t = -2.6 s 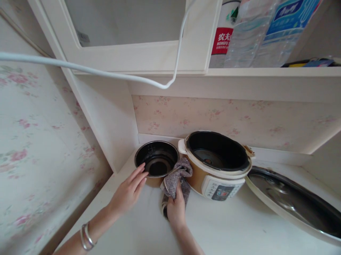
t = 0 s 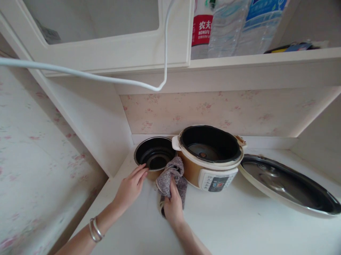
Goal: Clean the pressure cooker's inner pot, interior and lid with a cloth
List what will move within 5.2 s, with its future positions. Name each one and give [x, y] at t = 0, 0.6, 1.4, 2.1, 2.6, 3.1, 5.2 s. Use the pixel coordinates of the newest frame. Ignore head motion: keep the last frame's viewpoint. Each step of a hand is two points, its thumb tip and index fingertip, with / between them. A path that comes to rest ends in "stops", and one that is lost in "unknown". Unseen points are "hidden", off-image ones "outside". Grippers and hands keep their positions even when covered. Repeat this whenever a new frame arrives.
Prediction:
gold inner pot with black interior: [155, 157] [188, 165] stops
grey patterned cloth: [172, 180] [165, 198] [163, 147] [233, 146] hidden hidden [208, 139]
left hand: [146, 175]/[150, 169] [166, 211]/[171, 199] [166, 147]/[164, 139] [222, 158]/[226, 158] unknown
right hand: [169, 198]/[170, 176] [165, 234]/[165, 194] [250, 217]/[239, 210] [251, 226]/[241, 221] [250, 224]/[240, 219] [248, 221]/[239, 217] unknown

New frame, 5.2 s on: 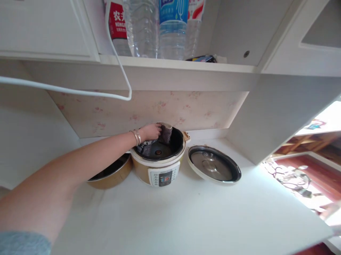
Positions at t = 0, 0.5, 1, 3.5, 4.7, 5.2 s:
gold inner pot with black interior: [111, 172] [111, 172] [111, 172] [111, 172] [111, 172] [62, 187]
grey patterned cloth: [160, 137] [162, 140] [165, 145] hidden [173, 224] [173, 224]

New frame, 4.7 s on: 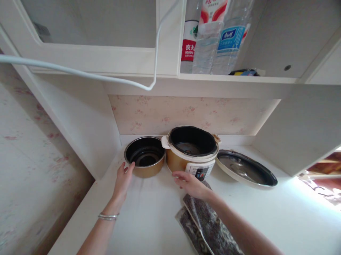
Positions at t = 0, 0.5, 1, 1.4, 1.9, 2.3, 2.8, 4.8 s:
gold inner pot with black interior: [145, 156] [138, 165] [136, 137] [194, 122] [197, 135] [194, 140] stops
left hand: [134, 162]/[130, 161] [128, 173]/[124, 165] [122, 153]/[112, 138] [180, 123]/[177, 116] [183, 132]/[182, 132] [180, 141]/[178, 141] [173, 138]/[173, 135] [172, 135]/[173, 132]
right hand: [175, 179]/[171, 175] [158, 162]/[156, 159] [171, 147]/[166, 142] [224, 125]/[216, 123] [221, 135]/[215, 138] [218, 143]/[213, 148] [237, 185]/[227, 188] [238, 173]/[244, 171]

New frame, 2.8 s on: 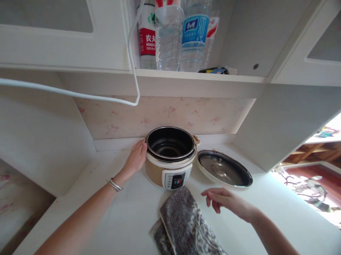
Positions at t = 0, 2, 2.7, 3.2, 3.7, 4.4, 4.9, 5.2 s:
white and brown pressure cooker lid: [224, 169] [223, 166] [240, 166] [227, 153] [196, 142] [170, 141] stops
left hand: [146, 144]/[148, 139] [145, 140]/[149, 136] [145, 140]/[149, 136] [145, 140]/[149, 136] [145, 140]/[149, 136] [141, 138]/[145, 134] stops
right hand: [209, 192]/[202, 195] [217, 174]/[223, 171] [250, 172]/[250, 169] [240, 140]/[245, 138] [192, 117]/[196, 110] [162, 122]/[167, 122] [160, 126]/[164, 126] [160, 127]/[163, 126]

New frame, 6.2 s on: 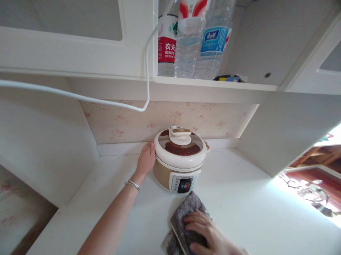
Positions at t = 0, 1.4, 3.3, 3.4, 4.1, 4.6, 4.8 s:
grey patterned cloth: [189, 223] [188, 138] [198, 154] [201, 153] [163, 134] [192, 142] [200, 138]
right hand: [192, 249]/[185, 230] [182, 122]/[180, 121] [206, 138]/[206, 136] [209, 136]/[208, 135] [151, 141]/[152, 140] [198, 141]/[197, 137] [215, 133]/[213, 132]

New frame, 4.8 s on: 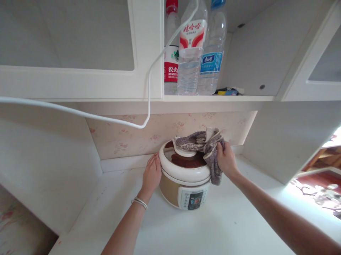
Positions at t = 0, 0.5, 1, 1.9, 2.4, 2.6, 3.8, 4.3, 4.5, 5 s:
grey patterned cloth: [207, 149] [197, 160] [169, 156] [203, 148] [208, 148] [190, 147] [205, 172] [192, 152] [187, 144] [167, 124]
right hand: [220, 142]/[219, 142] [197, 170]/[196, 150] [168, 153]/[158, 145] [199, 143]/[196, 135] [214, 139]/[216, 130] [184, 139]/[184, 130] [247, 227]/[241, 227] [247, 226]/[241, 225] stops

